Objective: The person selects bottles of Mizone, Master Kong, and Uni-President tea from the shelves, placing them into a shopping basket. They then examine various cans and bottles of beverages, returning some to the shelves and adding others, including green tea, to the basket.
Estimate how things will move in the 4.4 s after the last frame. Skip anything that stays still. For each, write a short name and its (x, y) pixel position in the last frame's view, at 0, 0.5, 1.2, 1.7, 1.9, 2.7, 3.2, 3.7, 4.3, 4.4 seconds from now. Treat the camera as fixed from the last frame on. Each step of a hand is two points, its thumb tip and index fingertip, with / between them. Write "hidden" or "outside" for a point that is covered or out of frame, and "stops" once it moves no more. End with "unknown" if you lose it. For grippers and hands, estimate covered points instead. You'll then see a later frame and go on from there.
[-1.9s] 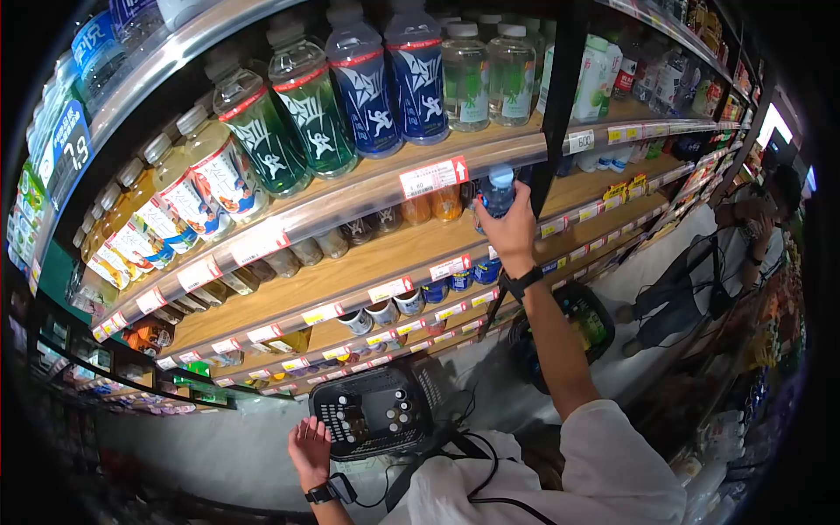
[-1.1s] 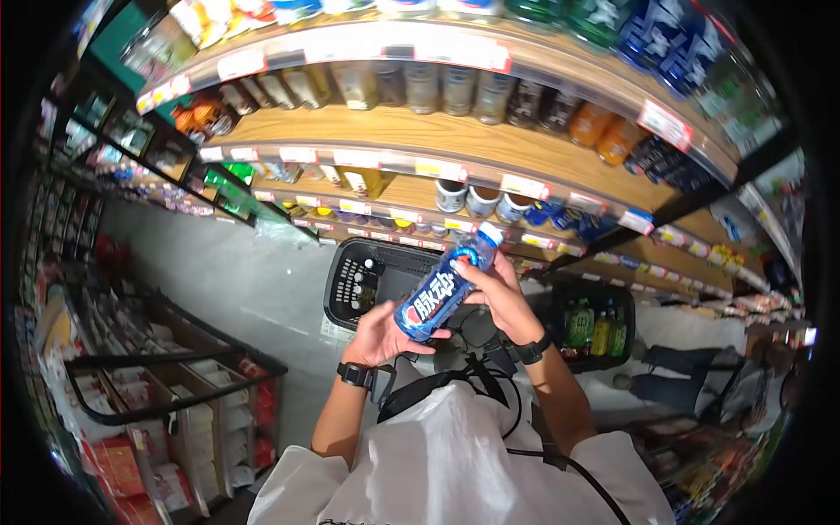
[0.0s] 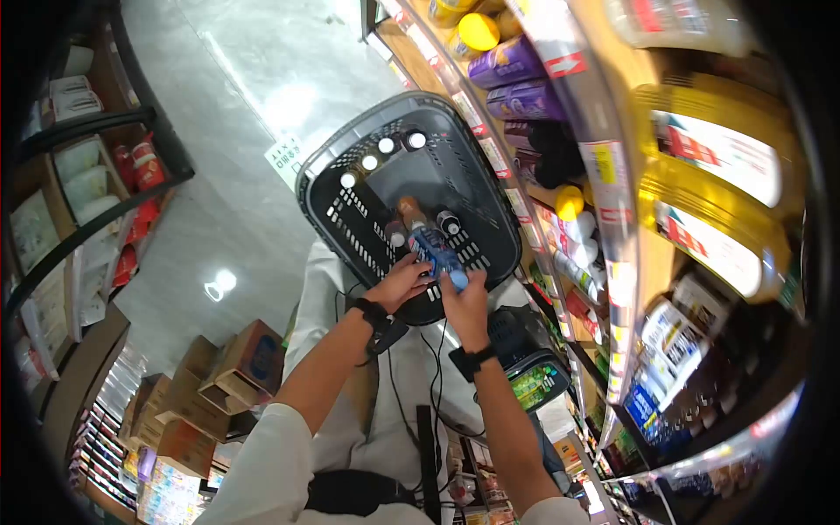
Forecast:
dark blue Mizone bottle with pale cap: (436, 253) (432, 200) stops
blue Mizone bottle with blue cap: (640, 416) (640, 416) (640, 416) (640, 416) (640, 416) (644, 437) (635, 442) (596, 464) (420, 345) (425, 303)
left hand: (430, 266)/(431, 260) (434, 228)/(439, 233) (417, 248)/(424, 253) (549, 412)/(548, 392) (582, 491)/(574, 465) (532, 524)/(527, 500) (558, 508)/(549, 486) (523, 472)/(511, 449) (358, 283)/(391, 312) (355, 242)/(394, 256)
right hand: (447, 275)/(464, 276) (431, 215)/(449, 208) (441, 241)/(453, 239) (523, 447)/(519, 439) (582, 481)/(585, 474) (652, 456)/(654, 459) (630, 463)/(644, 464) (607, 501)/(607, 486) (514, 392)/(497, 402) (509, 335)/(495, 352)

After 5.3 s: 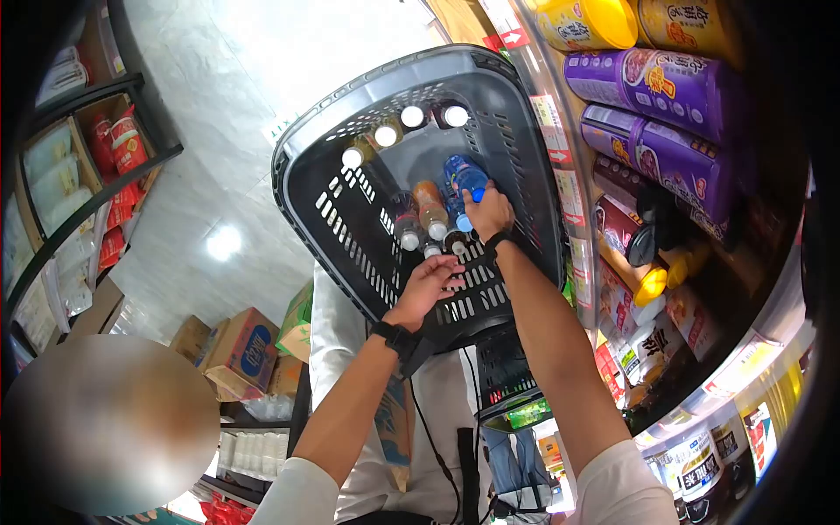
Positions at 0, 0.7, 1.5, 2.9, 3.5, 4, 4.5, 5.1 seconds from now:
blue Mizone bottle with blue cap: (643, 462) (643, 462) (643, 462) (382, 453) (435, 202) (434, 181) stops
left hand: (451, 266)/(459, 260) (454, 409)/(467, 382) outside outside/(334, 476) (430, 230)/(435, 225) (370, 206)/(380, 213) (353, 276)/(372, 277) (301, 391)/(311, 370)
right hand: (466, 193)/(489, 190) (506, 392)/(515, 381) (647, 495)/(654, 486) outside (438, 225)/(464, 199) (436, 207)/(459, 184) (442, 291)/(463, 277) (657, 497)/(667, 494)

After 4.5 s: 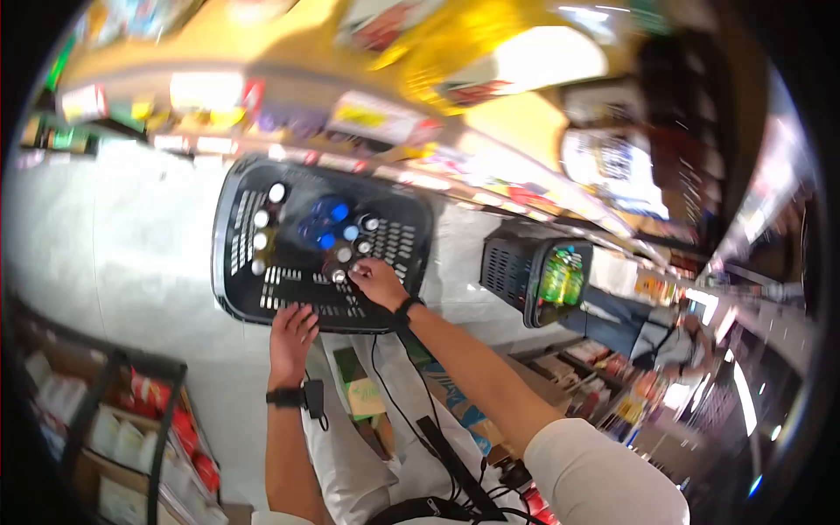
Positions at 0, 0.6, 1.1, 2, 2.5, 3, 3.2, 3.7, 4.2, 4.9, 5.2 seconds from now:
blue Mizone bottle with blue cap: hidden (644, 210) (654, 232) (385, 352) (322, 284) (308, 258) stops
amber tea bottle with white label: (649, 208) (649, 208) (649, 208) (649, 208) (649, 208) (649, 208) (649, 208) (649, 208) (649, 208) (684, 255) (689, 317)
left hand: (281, 311)/(298, 306) (302, 384)/(310, 375) (393, 367)/(392, 362) (317, 348)/(347, 336) (302, 293)/(322, 286) (302, 268)/(311, 264) (303, 272)/(312, 268) (270, 331)/(284, 321) (178, 433)/(193, 401) (323, 403)/(347, 388) (377, 450)/(405, 415)
right hand: (352, 278)/(358, 260) (676, 215)/(684, 203) (674, 255)/(686, 245) (449, 354)/(435, 354) (312, 304)/(333, 296) (300, 270)/(316, 254) (305, 273)/(320, 254) (376, 313)/(383, 303) (677, 287)/(688, 268) (690, 272)/(694, 246) (690, 342)/(707, 326)

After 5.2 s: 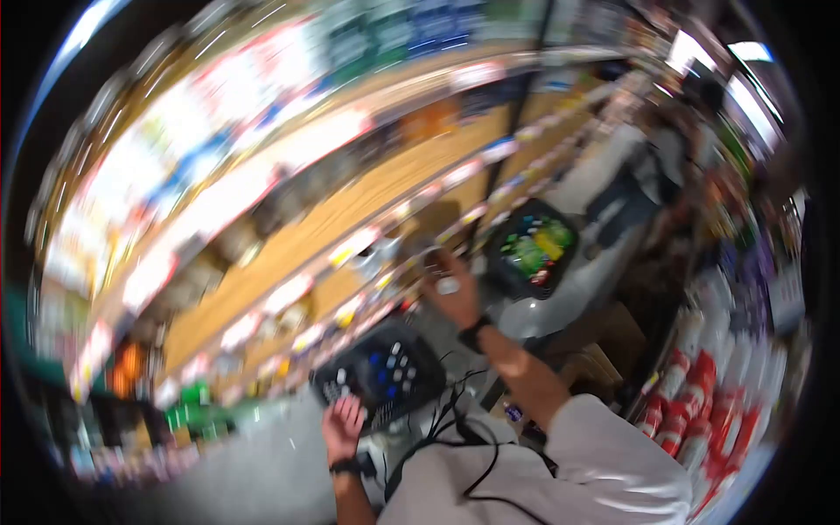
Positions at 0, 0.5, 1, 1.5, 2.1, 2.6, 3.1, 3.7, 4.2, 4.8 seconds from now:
amber tea bottle with white label: (432, 264) (359, 427) (368, 384) (358, 368) (365, 363) stops
amber tea bottle with white label: hidden hidden hidden hidden hidden hidden (392, 243) (427, 256) (378, 364) (372, 396)
left hand: (331, 407)/(344, 398) (327, 435)/(338, 429) (357, 395)/(363, 389) (357, 377)/(358, 374) (357, 408)/(360, 402) (303, 448)/(309, 440) (311, 446)/(315, 440) (304, 446)/(310, 436) (323, 384)/(337, 375) (358, 406)/(359, 396)
right hand: (428, 281)/(442, 253) (345, 417)/(352, 412) (351, 387)/(351, 377) (350, 374)/(349, 363) (371, 385)/(368, 374) (398, 335)/(399, 318) (387, 236)/(384, 220) (427, 250)/(434, 240) (372, 354)/(372, 350) (351, 407)/(352, 392)

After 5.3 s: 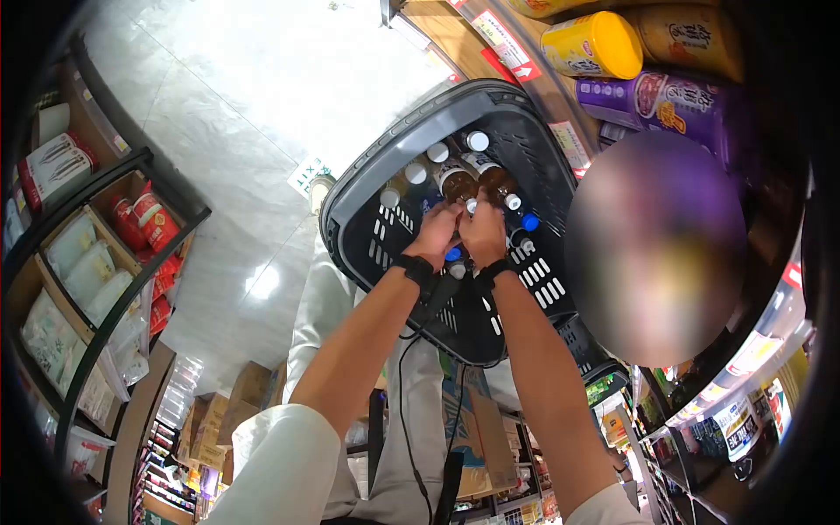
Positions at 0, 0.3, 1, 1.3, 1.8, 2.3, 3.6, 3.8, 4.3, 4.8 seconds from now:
dark tea bottle with white label: (733, 439) (733, 439) (733, 439) (733, 439) (724, 489) outside (441, 270) (425, 241) (416, 207) (421, 222)
left hand: (458, 203)/(464, 203) (458, 208)/(463, 208) (403, 306)/(414, 296) (419, 459)/(436, 411) unknown
right hand: (463, 206)/(483, 189) (460, 208)/(480, 192) (517, 334)/(539, 318) (707, 495)/(713, 478) unknown

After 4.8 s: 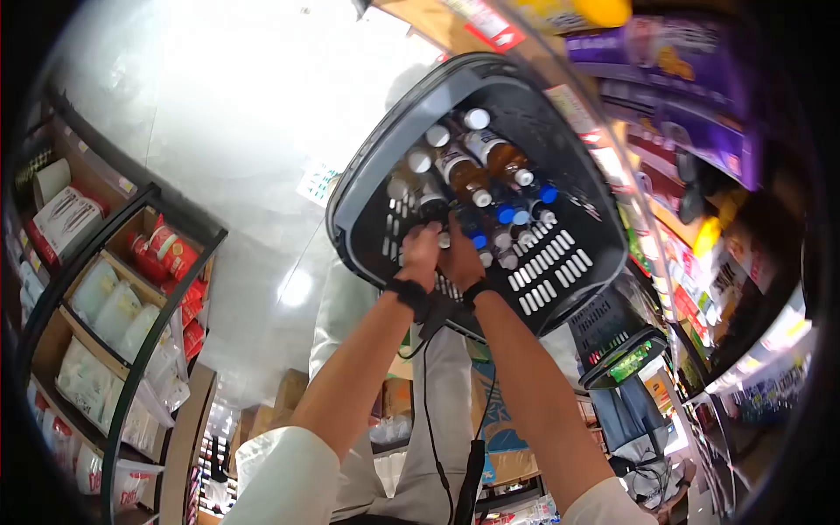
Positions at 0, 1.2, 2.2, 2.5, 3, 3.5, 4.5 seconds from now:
yellow green-tea bottle: hidden hidden outside outside (563, 352) (531, 246) (628, 368)
left hand: (434, 225)/(436, 228) outside unknown

